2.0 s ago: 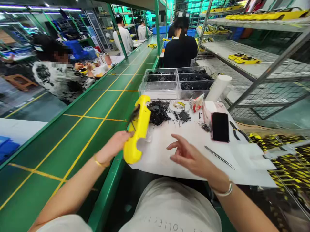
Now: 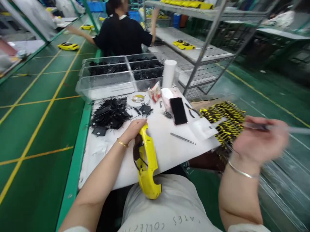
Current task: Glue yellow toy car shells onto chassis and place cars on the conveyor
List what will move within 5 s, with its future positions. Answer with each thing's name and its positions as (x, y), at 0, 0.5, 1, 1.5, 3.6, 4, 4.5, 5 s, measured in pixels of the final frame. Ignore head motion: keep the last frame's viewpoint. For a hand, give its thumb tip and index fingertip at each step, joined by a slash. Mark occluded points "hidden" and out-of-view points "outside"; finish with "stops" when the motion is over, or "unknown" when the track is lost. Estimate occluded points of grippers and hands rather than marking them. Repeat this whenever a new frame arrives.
yellow toy car shell: (146, 161) (147, 161) (146, 162) (147, 162) (145, 163) (146, 163) (144, 158) (144, 154)
translucent glue syringe: (274, 128) (150, 131) (142, 127) (143, 127) (216, 122) stops
metal tweezers: (183, 139) (183, 139) (183, 139) (183, 139) (183, 139) (174, 138) (173, 108) (178, 110)
right hand: (273, 132)/(270, 124) (179, 114)/(168, 140) (170, 112)/(155, 133) (169, 114)/(154, 133) unknown

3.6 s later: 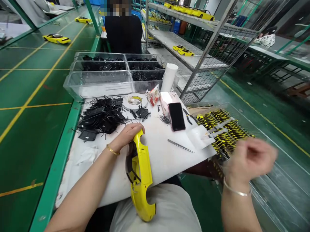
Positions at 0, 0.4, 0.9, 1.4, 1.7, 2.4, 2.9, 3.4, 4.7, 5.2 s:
yellow toy car shell: (140, 174) (142, 175) (140, 169) (139, 165) (139, 165) (139, 165) (139, 166) (140, 166) (140, 164) (137, 170)
metal tweezers: (180, 146) (172, 146) (172, 114) (177, 116) (176, 116) (175, 117) (175, 117) (167, 125) (166, 126) (170, 120)
left hand: (143, 126)/(144, 134) (143, 126)/(144, 134) (143, 125)/(144, 133) (143, 125)/(144, 133) (144, 125)/(144, 133) (144, 125)/(144, 133) (144, 125)/(145, 133) (145, 123)/(148, 129) (145, 123)/(146, 130) (144, 122)/(142, 128)

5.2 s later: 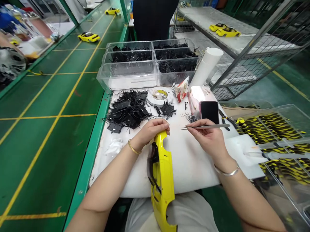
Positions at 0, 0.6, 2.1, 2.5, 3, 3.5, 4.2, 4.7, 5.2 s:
yellow toy car shell: (161, 180) (161, 174) (161, 174) (161, 173) (161, 173) (161, 171) (160, 171) (161, 188) (158, 190)
metal tweezers: (206, 127) (196, 126) (194, 124) (195, 124) (192, 136) (192, 139) (194, 133) (206, 166) (201, 169)
left hand: (172, 125)/(168, 130) (173, 125)/(170, 127) (172, 126)/(170, 128) (172, 126)/(169, 128) (170, 119)/(169, 127) (171, 120)/(169, 127) (170, 120)/(168, 127) (174, 138)/(173, 141) (168, 148)/(167, 151)
right hand: (188, 128)/(192, 126) (184, 124)/(184, 124) (183, 123)/(183, 124) (184, 124)/(184, 124) (178, 131)/(175, 130) (177, 132)/(175, 131) (177, 131)/(178, 130) (186, 161)/(192, 163) (182, 164)/(189, 167)

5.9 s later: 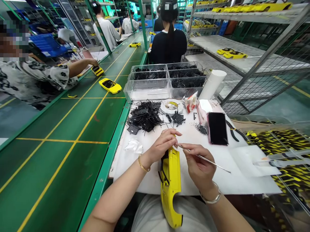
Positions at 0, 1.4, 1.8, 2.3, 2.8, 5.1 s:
translucent glue syringe: (290, 164) (290, 164) (290, 164) (290, 164) (290, 164) (282, 173)
metal tweezers: (205, 159) (202, 168) (200, 170) (202, 172) (215, 158) (218, 161)
left hand: (176, 139)/(176, 148) (172, 150)/(176, 155) (173, 155)/(177, 155) (176, 159)/(178, 155) (176, 156)/(179, 154) (156, 198)/(154, 161)
right hand: (186, 152)/(189, 153) (185, 164)/(189, 167) (183, 165)/(185, 166) (185, 167)/(188, 167) (217, 160)/(218, 155) (308, 180)/(262, 175)

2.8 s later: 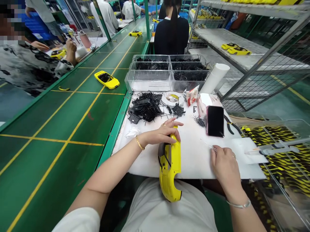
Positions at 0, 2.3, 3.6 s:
yellow toy car shell: (170, 164) (172, 162) (163, 161)
translucent glue syringe: (282, 150) (271, 158) (187, 154)
left hand: (176, 144)/(179, 143) (156, 180)/(155, 148) (155, 183)/(154, 148)
right hand: (213, 150)/(214, 146) (292, 160)/(254, 159) (185, 152)/(177, 158)

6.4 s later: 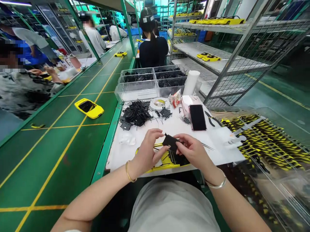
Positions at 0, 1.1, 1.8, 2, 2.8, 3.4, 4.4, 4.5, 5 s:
black plastic panel with thin struts: (170, 143) (164, 153) (163, 155) (163, 155) (165, 154) (167, 157) (175, 155) (173, 154) hidden
yellow and black toy car bumper: hidden hidden hidden hidden hidden hidden (290, 183) (269, 192) (148, 169)
left hand: (168, 148)/(166, 137) (162, 160)/(164, 158) (162, 162)/(166, 161) (162, 162)/(166, 160) (162, 162)/(166, 160) (156, 162)/(170, 164) (163, 174)/(176, 161) (171, 185)/(183, 165) (152, 170)/(159, 162)
right hand: (175, 142)/(173, 138) (184, 153)/(184, 147) (183, 155)/(183, 148) (183, 155)/(183, 149) (183, 156)/(183, 149) (194, 164)/(198, 152) (299, 180)/(294, 173) (277, 185)/(268, 177) (155, 177)/(148, 161)

